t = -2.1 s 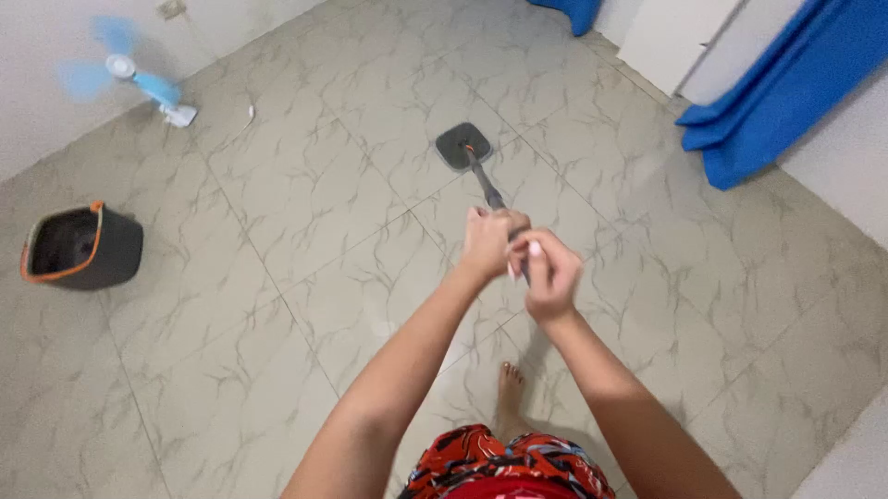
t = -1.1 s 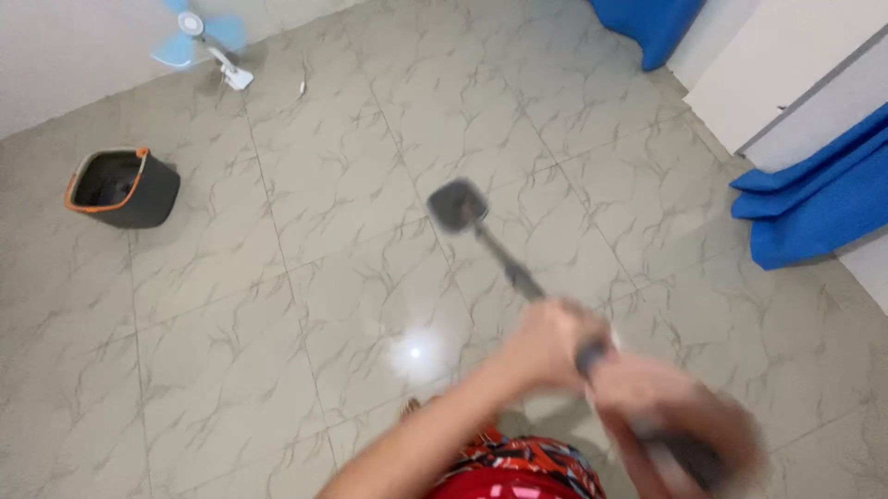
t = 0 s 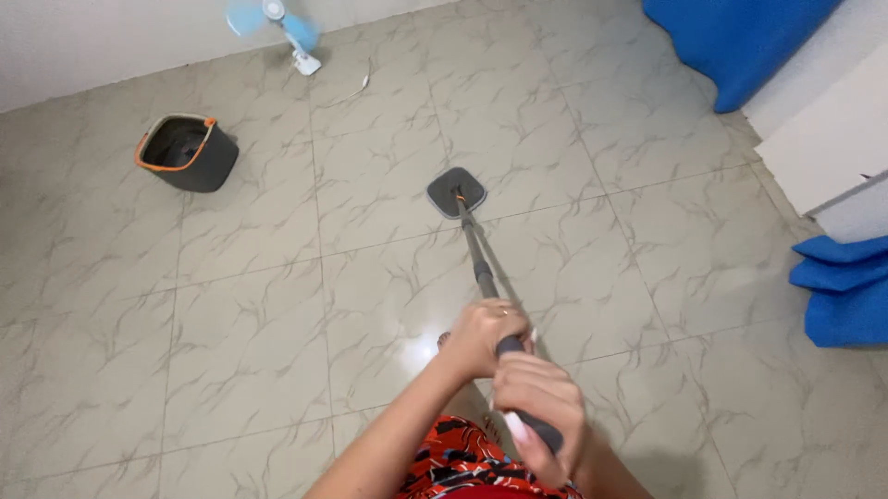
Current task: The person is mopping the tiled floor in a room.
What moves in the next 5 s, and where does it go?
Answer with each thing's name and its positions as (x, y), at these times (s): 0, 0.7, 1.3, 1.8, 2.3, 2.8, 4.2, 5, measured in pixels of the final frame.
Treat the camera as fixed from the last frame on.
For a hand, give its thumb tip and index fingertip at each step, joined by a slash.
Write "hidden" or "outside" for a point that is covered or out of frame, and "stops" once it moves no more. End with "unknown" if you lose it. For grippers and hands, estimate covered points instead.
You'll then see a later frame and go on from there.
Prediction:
gray flat mop with long handle: (481, 269) (397, 168) (413, 95) (423, 37) outside outside outside (435, 36)
left hand: (527, 350)/(519, 336) (427, 227)/(424, 222) (458, 157)/(453, 164) (450, 104)/(445, 104) outside (437, 21)/(426, 19) outside (496, 41)/(485, 41)
right hand: (518, 424)/(506, 407) (393, 241)/(390, 232) (433, 157)/(422, 162) (424, 86)/(425, 90) outside outside/(418, 0) outside outside

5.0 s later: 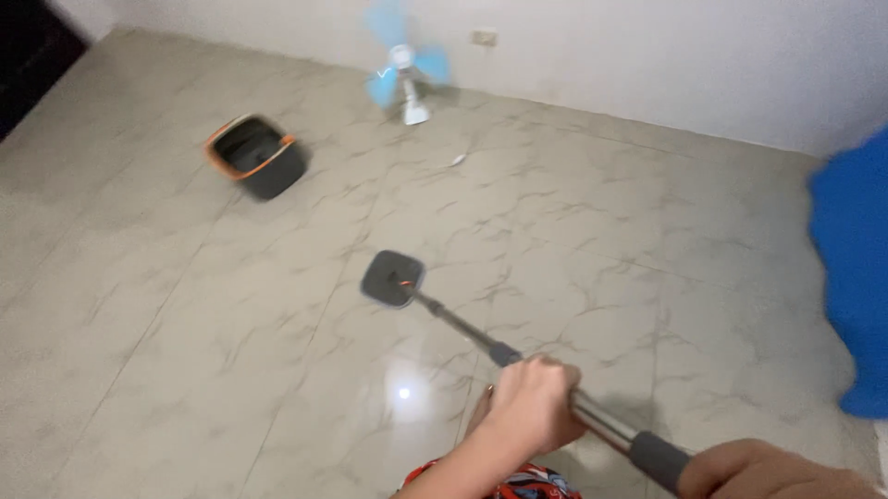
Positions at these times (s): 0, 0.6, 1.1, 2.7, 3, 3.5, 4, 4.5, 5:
gray flat mop with long handle: (499, 352) (314, 415) (210, 439) (260, 210) (220, 154) (212, 94) (182, 80) (209, 42) (275, 24)
left hand: (575, 414)/(562, 399) (400, 406)/(387, 411) (296, 443)/(278, 438) (345, 213)/(334, 227) (305, 174)/(296, 184) (286, 97)/(284, 104) (268, 95)/(256, 93) (280, 50)/(267, 50) (341, 26)/(332, 28)
right hand: outside outside outside (344, 249)/(366, 247) (288, 170)/(290, 178) (284, 111)/(295, 111) (253, 64)/(252, 71) (263, 2)/(262, 17) outside

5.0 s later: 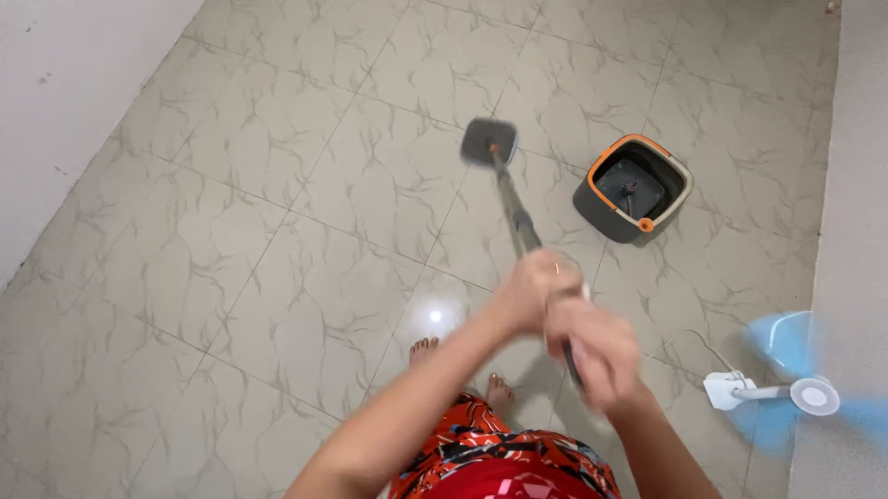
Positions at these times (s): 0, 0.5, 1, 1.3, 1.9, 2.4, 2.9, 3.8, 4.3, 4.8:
gray flat mop with long handle: (520, 220) (527, 199) (539, 293) (554, 293) (513, 289) (422, 429) outside (279, 442) (242, 332) (209, 258)
left hand: (577, 312)/(568, 297) (564, 274)/(559, 259) (648, 423)/(636, 409) (637, 410)/(635, 389) (604, 356)/(591, 346) (570, 457)/(556, 448) outside (385, 431)/(374, 447) (330, 346)/(319, 354) (276, 290)/(269, 297)
right hand: (574, 343)/(558, 342) (574, 297)/(553, 290) (583, 416)/(572, 417) (656, 444)/(641, 446) (630, 442)/(631, 437) outside outside outside (307, 443)/(297, 442) (240, 366)/(210, 345)

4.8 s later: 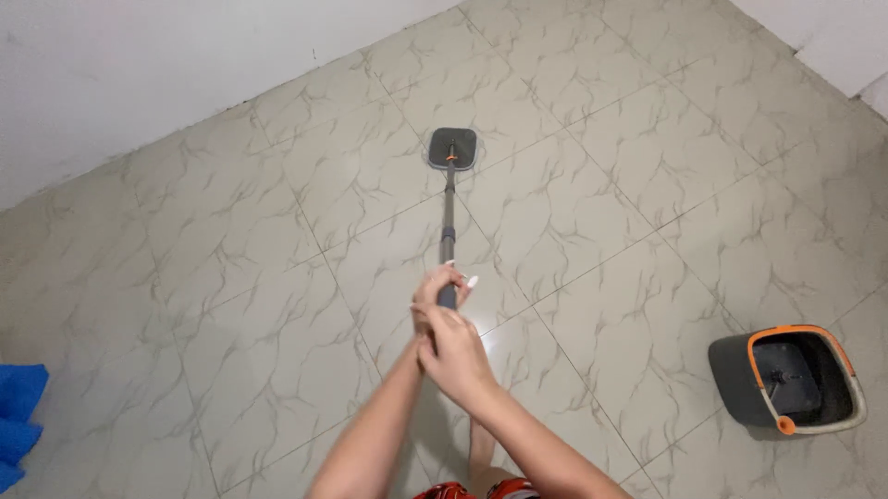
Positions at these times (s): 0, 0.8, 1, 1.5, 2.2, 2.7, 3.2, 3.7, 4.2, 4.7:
gray flat mop with long handle: (448, 233) (456, 176) (466, 202) (468, 169) (450, 178) (425, 146) (392, 160) (330, 168) (342, 161) (379, 244)
left hand: (467, 287)/(459, 289) (481, 235)/(480, 210) (511, 268)/(513, 247) (497, 222)/(498, 203) (499, 283)/(504, 269) (484, 237)/(485, 228) (456, 248)/(459, 237) (443, 246)/(446, 245) (412, 218)/(406, 210) (513, 316)/(510, 302)
right hand: (426, 341)/(416, 308) (467, 246)/(448, 213) (503, 273)/(469, 230) (477, 232)/(465, 182) (457, 253)/(436, 206) (432, 195)/(428, 175) (407, 215)/(407, 203) (410, 206)/(399, 186) (369, 199)/(364, 191) (484, 282)/(475, 268)

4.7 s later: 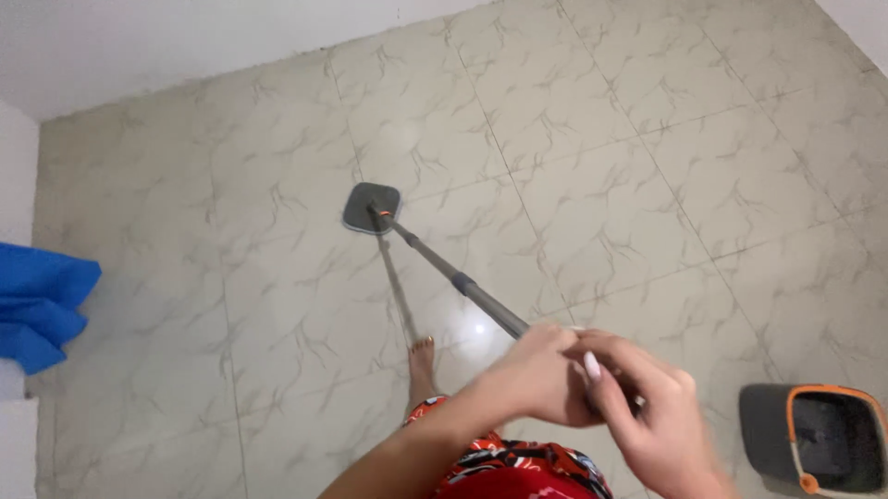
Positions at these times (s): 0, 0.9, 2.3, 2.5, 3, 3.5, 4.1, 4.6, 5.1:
gray flat mop with long handle: (462, 283) (401, 288) (369, 373) (373, 378) (305, 264) (339, 404) (248, 275) (268, 313) (237, 260)
left hand: (599, 392)/(595, 373) (485, 351)/(479, 329) (507, 391)/(499, 385) (501, 388)/(478, 395) (370, 258)/(363, 251) (487, 415)/(455, 415) (335, 253)/(324, 244) (328, 300)/(315, 295) (287, 281)/(282, 277)
right hand: (589, 364)/(577, 342) (466, 363)/(459, 354) (517, 435)/(479, 449) outside/(498, 498) (343, 287)/(335, 271) outside (264, 294)/(242, 294) (303, 372)/(289, 342) (256, 303)/(237, 286)

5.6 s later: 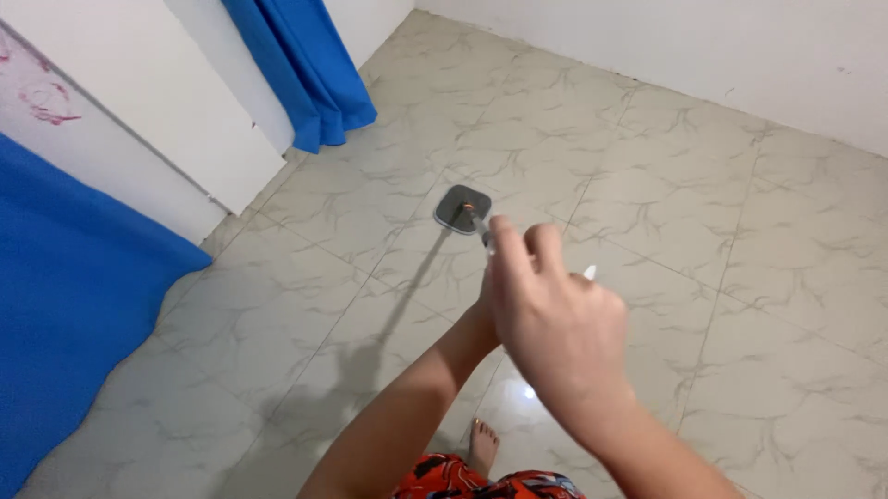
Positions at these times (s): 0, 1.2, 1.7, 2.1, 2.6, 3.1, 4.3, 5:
gray flat mop with long handle: (487, 238) (512, 236) (491, 210) (493, 216) (493, 242) (480, 218) (514, 294) (513, 334)
left hand: (551, 264)/(559, 272) (581, 336)/(583, 332) (544, 293)/(533, 295) (543, 321)/(538, 317) (559, 372)/(555, 363) (508, 325)/(503, 323) (561, 432)/(556, 417) outside
right hand: (500, 254)/(508, 221) (530, 260)/(505, 274) (491, 225)/(495, 235) (505, 259)/(506, 268) (505, 292)/(516, 300) (490, 282)/(487, 280) (532, 344)/(524, 354) (501, 382)/(509, 402)

